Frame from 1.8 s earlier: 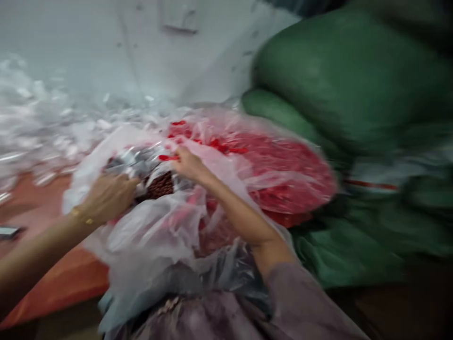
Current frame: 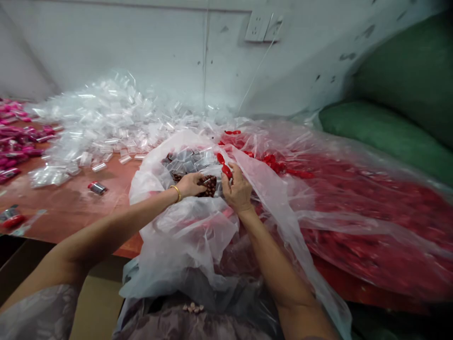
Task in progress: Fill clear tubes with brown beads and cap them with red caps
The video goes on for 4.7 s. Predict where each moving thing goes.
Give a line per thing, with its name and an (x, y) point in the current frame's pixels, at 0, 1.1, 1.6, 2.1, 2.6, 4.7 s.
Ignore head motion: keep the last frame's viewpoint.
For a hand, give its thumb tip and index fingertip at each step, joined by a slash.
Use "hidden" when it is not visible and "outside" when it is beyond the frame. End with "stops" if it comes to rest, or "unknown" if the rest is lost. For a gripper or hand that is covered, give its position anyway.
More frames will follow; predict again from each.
clear plastic tube: hidden (190, 172) (186, 177) (191, 180) (192, 184) (70, 204)
red cap: (226, 171) (194, 164) (190, 169) (197, 173) (199, 180) (73, 199)
right hand: (223, 174)/(226, 163) (186, 163)/(190, 165) (188, 174)/(186, 168) (195, 180)/(192, 169) (199, 187)/(196, 171) (255, 168)/(266, 152)

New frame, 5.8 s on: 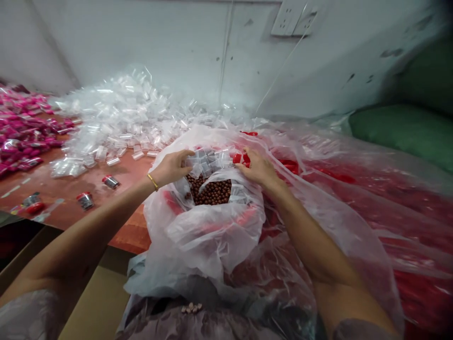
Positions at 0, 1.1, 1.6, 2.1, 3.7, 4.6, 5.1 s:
clear plastic tube: (190, 161) hidden (215, 181) (213, 183) (108, 190) (98, 199) (98, 199)
red cap: (246, 159) (255, 158) (251, 164) (219, 175) (115, 185) (104, 191) (104, 191)
red cap: hidden hidden (255, 180) (258, 188) (262, 179) (228, 176) (229, 175)
left hand: (189, 168)/(193, 157) (209, 193)/(204, 195) (221, 190)/(218, 182) (220, 192)/(219, 185) (118, 190)/(111, 188) (195, 187)/(188, 189) (207, 180)/(205, 179)
right hand: (236, 163)/(241, 148) (248, 160)/(252, 157) (250, 163)/(245, 162) (222, 177)/(215, 171) (264, 186)/(262, 184) (229, 182)/(229, 179) (229, 181)/(230, 178)

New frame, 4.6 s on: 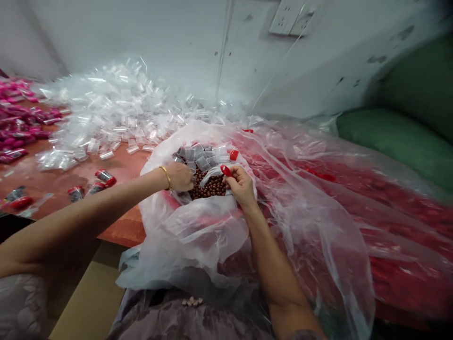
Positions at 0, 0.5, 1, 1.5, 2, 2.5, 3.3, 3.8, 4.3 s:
clear plastic tube: hidden (205, 169) (201, 172) (202, 172) (202, 173) (199, 173) (207, 182) (202, 180) (104, 178)
red cap: (226, 171) (227, 170) (230, 167) (213, 161) (210, 171) (204, 165) (214, 180) (209, 176) (108, 181)
left hand: (193, 182)/(186, 184) (204, 176)/(202, 174) (211, 178)/(210, 174) (206, 179)/(206, 178) (204, 182)/(204, 181) (206, 182)/(206, 175) (208, 191)/(206, 188) (207, 183)/(206, 180) (113, 175)/(108, 169)
right hand: (226, 177)/(226, 174) (226, 176)/(227, 173) (229, 171)/(224, 167) (215, 163)/(213, 166) (202, 178)/(207, 174) (210, 170)/(202, 161) (220, 152)/(205, 151) (226, 145)/(212, 142) (232, 157)/(231, 151)

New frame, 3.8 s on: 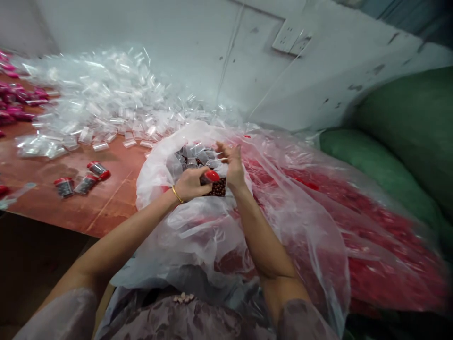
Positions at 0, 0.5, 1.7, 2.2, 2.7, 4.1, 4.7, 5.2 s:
clear plastic tube: (205, 179) (99, 170) (93, 205) stops
red cap: (212, 177) (106, 173) hidden (107, 204) stops
red cap: (236, 158) (237, 158) (229, 166) (229, 166) (217, 164) hidden hidden (223, 163)
left hand: (209, 183)/(208, 181) (110, 167)/(105, 160) (208, 173)/(205, 173) (219, 180)/(213, 172) (218, 182)/(213, 176) (203, 173)/(205, 161) (207, 177)/(208, 169) (213, 183)/(213, 177)
right hand: (232, 148)/(216, 144) (232, 160)/(232, 155) (230, 169)/(231, 165) (230, 169)/(233, 162) (217, 168)/(216, 159) (214, 186)/(212, 188) (210, 157)/(206, 162) (224, 153)/(218, 156)

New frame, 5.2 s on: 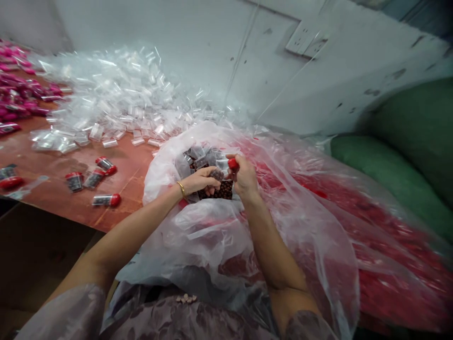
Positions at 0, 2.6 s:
left hand: (221, 184)/(221, 178) (200, 161)/(205, 165)
right hand: (234, 154)/(227, 157) (317, 177)/(318, 176)

